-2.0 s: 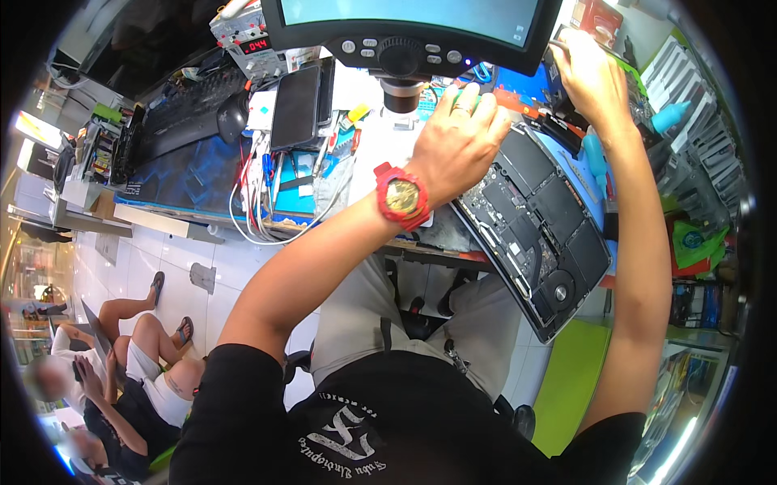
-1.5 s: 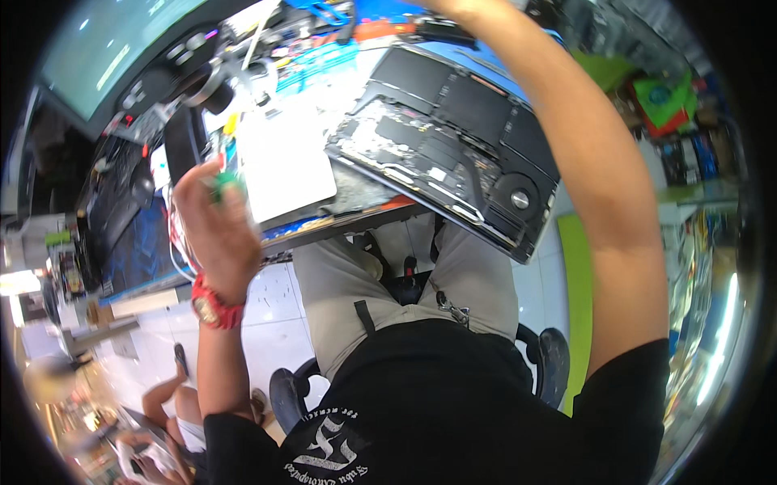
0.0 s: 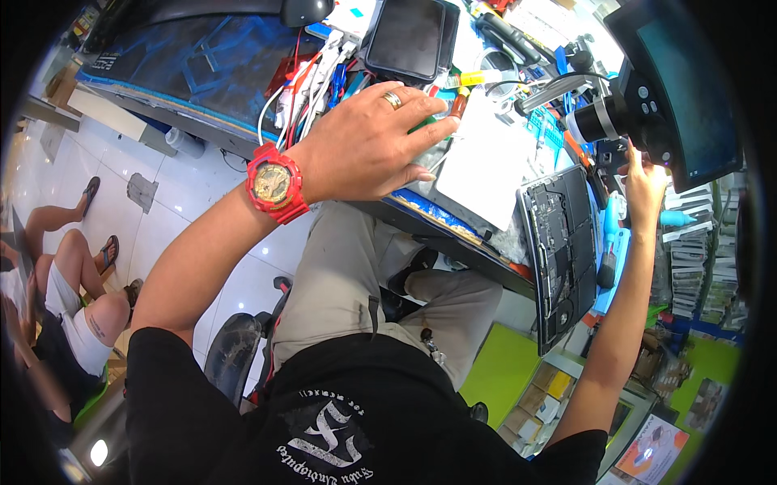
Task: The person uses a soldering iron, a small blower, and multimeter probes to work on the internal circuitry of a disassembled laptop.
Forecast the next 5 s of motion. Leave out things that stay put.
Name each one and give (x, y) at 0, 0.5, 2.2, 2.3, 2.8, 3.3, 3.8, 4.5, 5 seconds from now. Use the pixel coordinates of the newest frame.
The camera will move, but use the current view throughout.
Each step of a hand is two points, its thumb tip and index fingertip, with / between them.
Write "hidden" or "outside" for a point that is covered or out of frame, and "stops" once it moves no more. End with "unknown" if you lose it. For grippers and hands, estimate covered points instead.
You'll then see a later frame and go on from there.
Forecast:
green rubber bulb blower: (425, 121) hidden (398, 128) stops
dark gray soldering iron: hidden hidden hidden hidden hidden hidden (630, 138) (652, 243) (615, 240)
left hand: (418, 171)/(453, 122) (518, 99)/(520, 73) (394, 185)/(400, 168) (384, 207)/(389, 191) (345, 294)/(343, 279) (345, 296)/(329, 250) (342, 295)/(327, 248) unknown
right hand: (631, 145)/(627, 152) (619, 141)/(619, 140) (610, 118)/(607, 116) (608, 115)/(605, 113) (596, 109)/(602, 105) (588, 97)/(594, 93) (632, 136)/(626, 139) (673, 227)/(662, 237) (632, 244)/(626, 235)

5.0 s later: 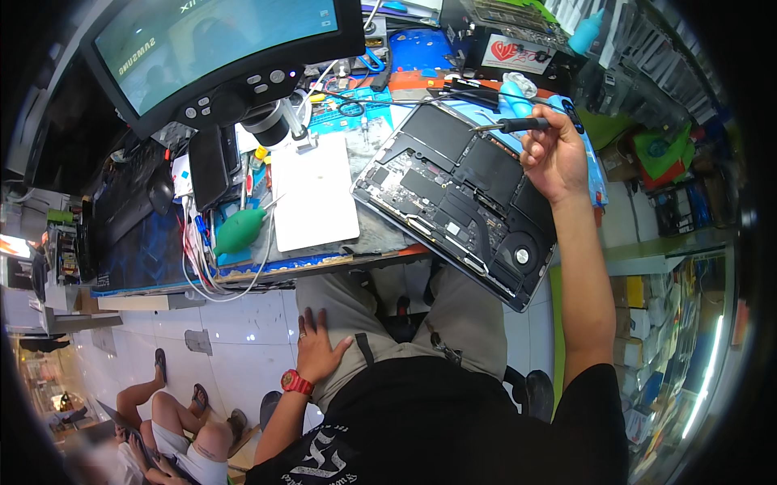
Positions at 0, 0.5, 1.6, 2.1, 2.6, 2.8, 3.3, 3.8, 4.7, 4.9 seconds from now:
dark gray soldering iron: (528, 124) (529, 131) (516, 127) (514, 135) (520, 132) (519, 132) (524, 134) (521, 134) (511, 139) (510, 139)
left hand: (350, 340)/(319, 311) (356, 330)/(344, 315) (405, 243)/(353, 171) (413, 241)/(360, 170) (415, 238)/(364, 171) (413, 237)/(364, 169) (411, 237)/(364, 171) (401, 241)/(354, 171) stops
right hand: (551, 109)/(535, 108) (549, 122)/(530, 114) (501, 122)/(501, 128) (501, 135)/(494, 125) (506, 127)/(510, 133) (505, 127)/(508, 132) (501, 130)/(506, 135) (489, 134)/(496, 144) (477, 143)/(484, 151) (476, 143)/(484, 151)

